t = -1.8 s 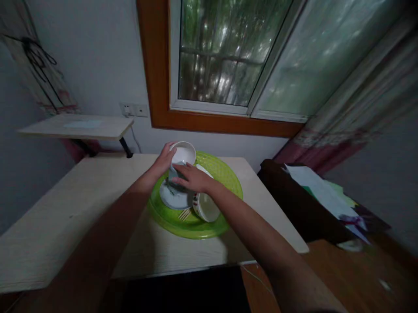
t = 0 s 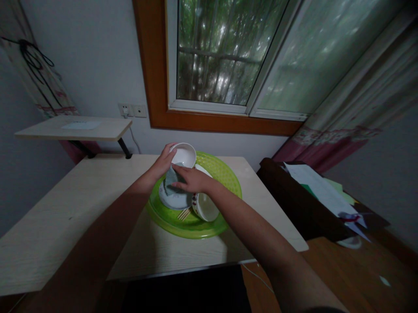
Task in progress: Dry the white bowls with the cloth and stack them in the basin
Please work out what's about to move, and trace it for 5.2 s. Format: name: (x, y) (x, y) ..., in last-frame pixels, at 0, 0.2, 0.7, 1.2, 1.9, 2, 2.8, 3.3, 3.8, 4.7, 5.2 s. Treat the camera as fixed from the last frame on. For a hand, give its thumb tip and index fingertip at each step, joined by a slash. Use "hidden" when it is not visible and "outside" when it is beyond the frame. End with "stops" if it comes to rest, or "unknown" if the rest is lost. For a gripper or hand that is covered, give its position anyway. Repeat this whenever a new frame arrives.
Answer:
grey-blue cloth: (172, 177) (181, 171) (177, 173) (180, 172) (186, 168) (187, 168) (180, 169) (183, 166) (173, 172) (175, 172) (180, 165)
left hand: (175, 150)/(177, 144) (176, 150)/(177, 145) (174, 149)/(176, 144) (175, 149)/(175, 143) (170, 155)/(173, 147) (173, 154)/(173, 148) (168, 151)/(167, 140) (173, 152)/(173, 143) (172, 148)/(174, 143) (174, 149)/(176, 147) (177, 150)/(180, 151)
right hand: (172, 185)/(171, 164) (174, 182)/(177, 168) (174, 187)/(174, 166) (177, 178)/(179, 167) (187, 169)/(184, 168) (188, 169)/(184, 168) (173, 185)/(172, 167) (176, 176)/(182, 164) (171, 184)/(169, 166) (170, 185)/(171, 167) (172, 180)/(181, 160)

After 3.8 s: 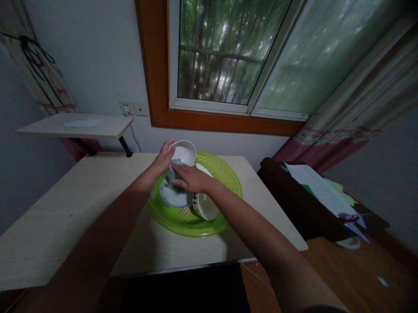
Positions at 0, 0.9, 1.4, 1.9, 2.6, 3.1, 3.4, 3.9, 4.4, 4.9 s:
grey-blue cloth: (174, 170) (176, 170) (181, 164) (178, 174) (174, 171) (184, 168) (186, 168) (181, 167) stops
left hand: (174, 147)/(176, 142) (175, 148)/(177, 146) (178, 149)/(181, 150) (177, 149)/(179, 147) (173, 146)/(177, 141) (174, 147)/(175, 140) (176, 149)/(177, 149) (174, 145)/(175, 144) (172, 145)/(174, 142) (170, 144)/(173, 141)
right hand: (172, 183)/(171, 164) (171, 184)/(172, 166) (173, 179)/(182, 158) (173, 185)/(182, 177) (174, 175)/(172, 165) (185, 172)/(184, 172) (188, 169)/(187, 169) (177, 180)/(177, 167) (177, 173)/(180, 165) (174, 178)/(177, 166)

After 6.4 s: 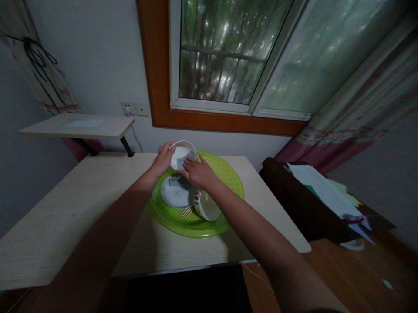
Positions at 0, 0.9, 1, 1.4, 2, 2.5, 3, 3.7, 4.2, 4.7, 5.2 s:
grey-blue cloth: (184, 165) (180, 170) (183, 168) (176, 172) (184, 166) (177, 171) (186, 168) (186, 165) (183, 165) (179, 169) (181, 166)
right hand: (179, 171)/(182, 165) (174, 178)/(178, 168) (176, 177)/(182, 166) (172, 184)/(172, 167) (176, 175)/(184, 167) (175, 181)/(175, 168) (188, 172)/(187, 172) (184, 174)/(182, 167) (175, 178)/(178, 164) (173, 185)/(174, 165) (174, 179)/(180, 157)

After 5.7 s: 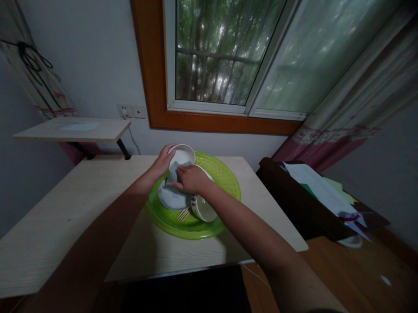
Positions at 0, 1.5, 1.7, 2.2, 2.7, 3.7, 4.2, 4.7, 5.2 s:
grey-blue cloth: (176, 173) (171, 175) (171, 174) (177, 172) (185, 169) (181, 168) (175, 173) (181, 168) (173, 175)
right hand: (168, 185)/(177, 173) (170, 189)/(169, 166) (171, 184)/(169, 166) (179, 174)/(175, 170) (186, 169)/(185, 167) (173, 178)/(180, 164) (171, 184)/(172, 167) (176, 176)/(180, 166) (170, 184)/(171, 169)

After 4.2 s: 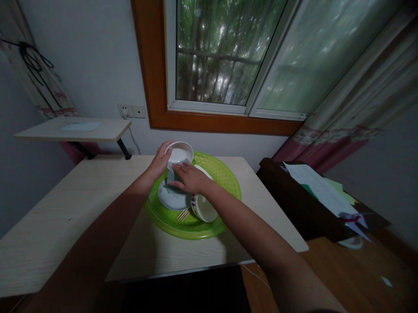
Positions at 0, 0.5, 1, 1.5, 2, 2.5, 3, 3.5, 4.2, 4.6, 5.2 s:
grey-blue cloth: (175, 173) (181, 168) (173, 175) (178, 173) (180, 171) (172, 179) (182, 170) (170, 180) (180, 171) (171, 178) (182, 167)
right hand: (171, 184)/(172, 167) (176, 176)/(180, 166) (170, 184)/(171, 169) (174, 178)/(176, 171) (174, 180)/(178, 169) (171, 182)/(171, 169) (176, 177)/(183, 165) (174, 186)/(168, 165) (182, 178)/(180, 165) (180, 184)/(170, 165) (186, 167)/(184, 159)

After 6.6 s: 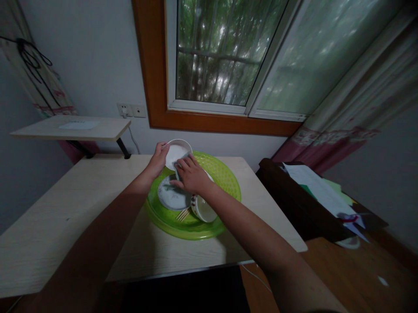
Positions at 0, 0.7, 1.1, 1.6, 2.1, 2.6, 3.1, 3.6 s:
right hand: (170, 184)/(175, 166) (170, 181)/(168, 167) (175, 175)/(181, 164) (172, 179)/(169, 167) stops

